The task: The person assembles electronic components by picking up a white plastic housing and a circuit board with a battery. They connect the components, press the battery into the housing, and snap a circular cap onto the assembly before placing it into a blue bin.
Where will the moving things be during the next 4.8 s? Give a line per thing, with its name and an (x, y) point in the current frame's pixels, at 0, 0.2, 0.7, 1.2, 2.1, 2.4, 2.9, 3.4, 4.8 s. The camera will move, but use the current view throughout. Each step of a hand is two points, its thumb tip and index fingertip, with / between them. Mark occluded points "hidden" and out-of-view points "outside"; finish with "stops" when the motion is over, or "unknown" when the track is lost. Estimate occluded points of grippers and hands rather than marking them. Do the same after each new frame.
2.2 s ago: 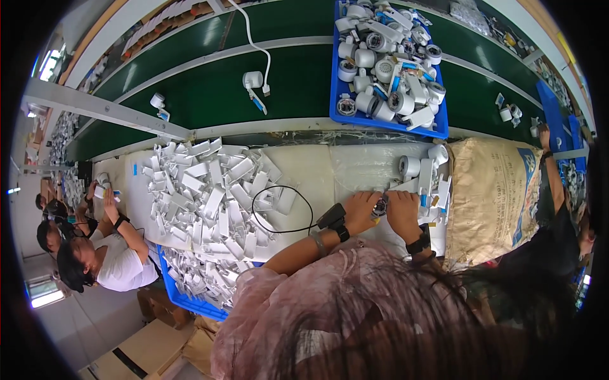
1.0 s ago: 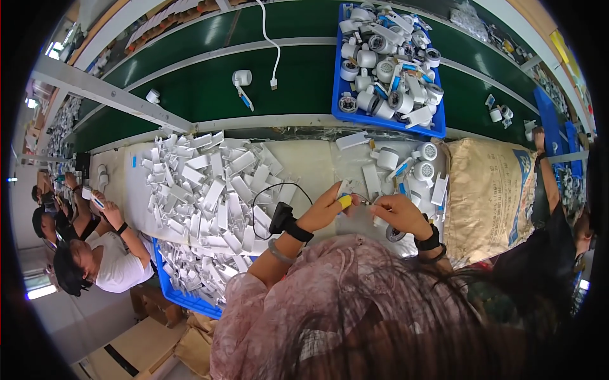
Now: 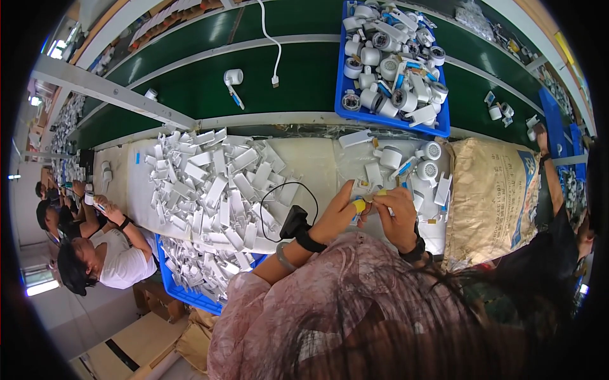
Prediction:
white mini fan head with wired battery housing: (365, 197) (367, 195) (368, 195) (366, 195) (360, 188) (360, 185) (360, 191) (361, 194) (228, 78)
white mini fan head with wired battery housing: (389, 157) (389, 157) (389, 157) (389, 157) (389, 157) (389, 157) (389, 157) (389, 157) (365, 191)
left hand: (358, 203)/(369, 190) (363, 207)/(372, 192) (365, 209)/(371, 197) (365, 207)/(370, 195) (358, 207)/(363, 199) (360, 208)/(367, 202) (364, 214)/(371, 203) (363, 217)/(370, 207) (354, 187)/(357, 177)
right hand: (378, 202)/(378, 198) (379, 204)/(379, 199) (379, 205)/(379, 200) (378, 205)/(376, 199) (370, 207)/(369, 200) (369, 208)/(368, 202) (373, 216)/(373, 211) (375, 217)/(373, 214) (375, 197)/(375, 197)

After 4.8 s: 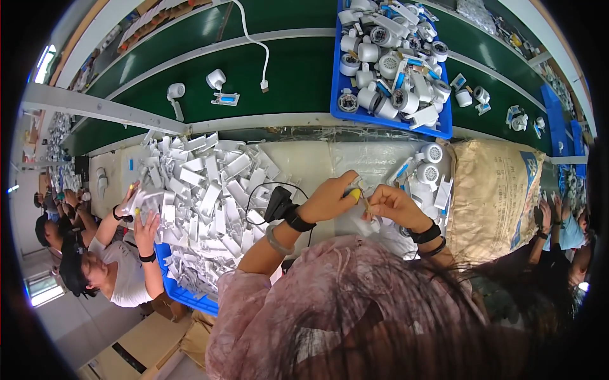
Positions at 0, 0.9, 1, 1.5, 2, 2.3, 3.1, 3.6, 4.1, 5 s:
white mini fan head with wired battery housing: (363, 201) (358, 209) (359, 208) (360, 211) (355, 213) (353, 209) (236, 109) (196, 77) stops
white mini fan head with wired battery housing: hidden hidden hidden hidden (360, 188) (360, 188) (358, 197) (378, 204) (370, 211) (356, 195)
left hand: (352, 195)/(355, 184) (354, 213)/(360, 194) (355, 214)/(361, 196) (361, 214)/(363, 199) (361, 213)/(363, 202) (362, 215)/(363, 203) (329, 189)/(334, 187) (356, 194)/(366, 179) (363, 208)/(368, 202) (358, 209)/(357, 182)
right hand: (373, 207)/(373, 207) (370, 210)/(371, 206) (370, 210)/(371, 207) (372, 209)/(373, 206) (372, 211)/(373, 208) (371, 214)/(371, 210) (368, 203)/(371, 195) (384, 200)/(384, 192) (376, 214)/(375, 197) (370, 206)/(369, 205)

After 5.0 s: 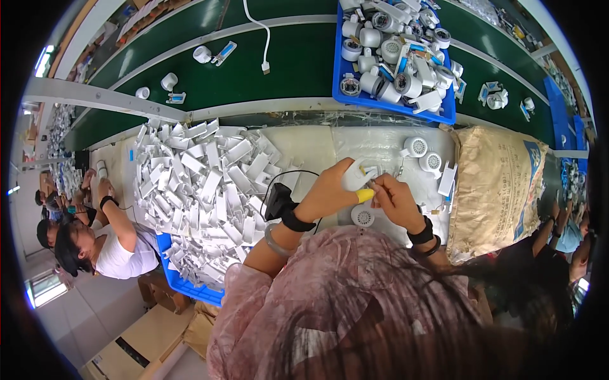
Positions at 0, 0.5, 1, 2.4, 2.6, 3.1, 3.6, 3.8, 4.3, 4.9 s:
left hand: (362, 192)/(360, 164) (354, 176)/(360, 167) (361, 198)/(371, 179) (365, 200)/(373, 178) (364, 196)/(369, 183) (360, 194)/(366, 189) (357, 194)/(362, 192) (359, 203)/(363, 200) (360, 206)/(363, 200) (362, 213)/(367, 194)
right hand: (374, 190)/(373, 189) (387, 190)/(386, 181) (379, 195)/(381, 188) (378, 194)/(381, 188) (377, 195)/(379, 189) (371, 193)/(372, 188) (369, 193)/(369, 190) (369, 200)/(369, 197) (369, 204)/(370, 202) (372, 209)/(373, 207)

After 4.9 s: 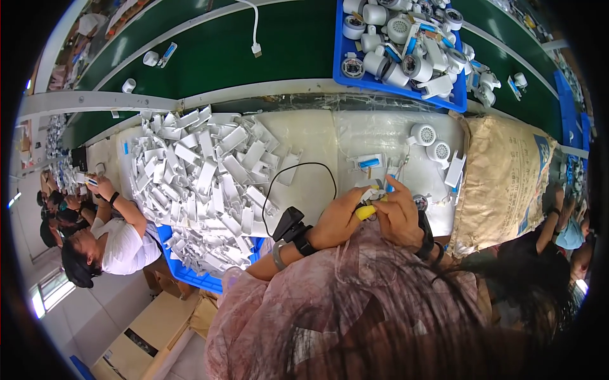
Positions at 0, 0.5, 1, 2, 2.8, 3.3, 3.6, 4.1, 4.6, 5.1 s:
white mini fan head with wired battery housing: (372, 196) (363, 177) (268, 79) (233, 62) stops
white mini fan head with wired battery housing: (369, 162) (369, 162) (369, 162) (372, 194) (364, 187) (370, 182) (369, 182) (366, 180) (368, 187) (368, 187)
left hand: (365, 207)/(370, 187) (350, 182)/(352, 178) (339, 163)/(348, 145) (365, 201)/(379, 182) (362, 175)/(369, 174) (357, 197)/(369, 175) (361, 193)/(373, 177) (361, 188)/(366, 172) (364, 181)/(374, 173) (364, 197)/(373, 173)
right hand: (375, 205)/(376, 204) (368, 187)/(370, 182) (378, 176)/(383, 174) (380, 200)/(378, 209) (381, 190)/(385, 183) (380, 193)/(380, 188) (379, 195)/(379, 189) (388, 191)/(389, 187) (383, 195)/(384, 193) (381, 193)/(383, 189)

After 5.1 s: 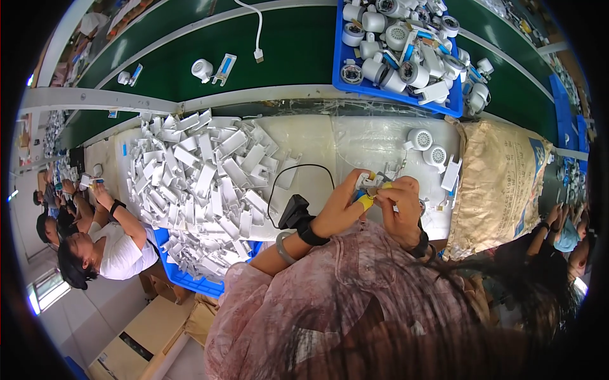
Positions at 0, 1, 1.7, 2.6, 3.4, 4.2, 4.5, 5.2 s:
white mini fan head with wired battery housing: (367, 188) (368, 185) (365, 185) (221, 41) stops
white mini fan head with wired battery housing: (420, 140) (420, 140) (420, 140) (420, 140) (368, 187) (369, 179) (372, 180) (374, 181)
left hand: (362, 200)/(371, 176) (366, 200)/(372, 183) (361, 194)/(366, 184) (364, 177)/(364, 157) (353, 183)/(357, 177) (361, 191)/(369, 170) (364, 194)/(373, 173) (370, 193)/(375, 176)
right hand: (379, 195)/(381, 192) (377, 194)/(379, 190) (373, 200)/(373, 194) (405, 166)/(403, 158) (376, 199)/(377, 196) (378, 190)/(379, 185) stops

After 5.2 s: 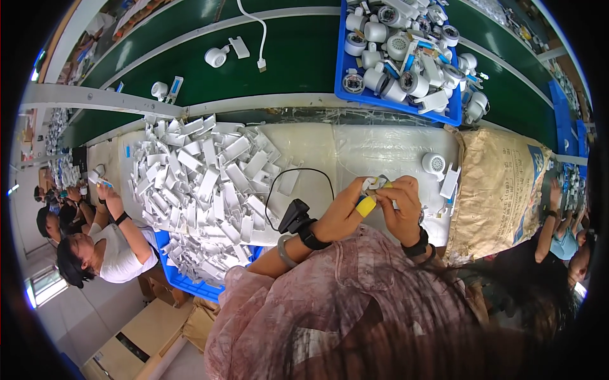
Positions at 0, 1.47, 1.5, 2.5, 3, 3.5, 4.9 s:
white mini fan head with wired battery housing: (373, 187) (281, 63) (283, 57) (251, 40) stops
white mini fan head with wired battery housing: (434, 163) (429, 164) (425, 165) (367, 207) (368, 204) (359, 186) (371, 190)
left hand: (369, 199)/(375, 184) (279, 111)/(266, 94) (287, 118)/(276, 98) (349, 195)/(358, 175) (351, 194)/(356, 185) (357, 184)/(363, 182) (366, 204)/(370, 185)
right hand: (379, 197)/(380, 191) (429, 176)/(439, 160) (425, 177)/(435, 160) (365, 194)/(366, 202) (377, 200)/(377, 206) (381, 191)/(385, 188) (379, 197)/(380, 193)

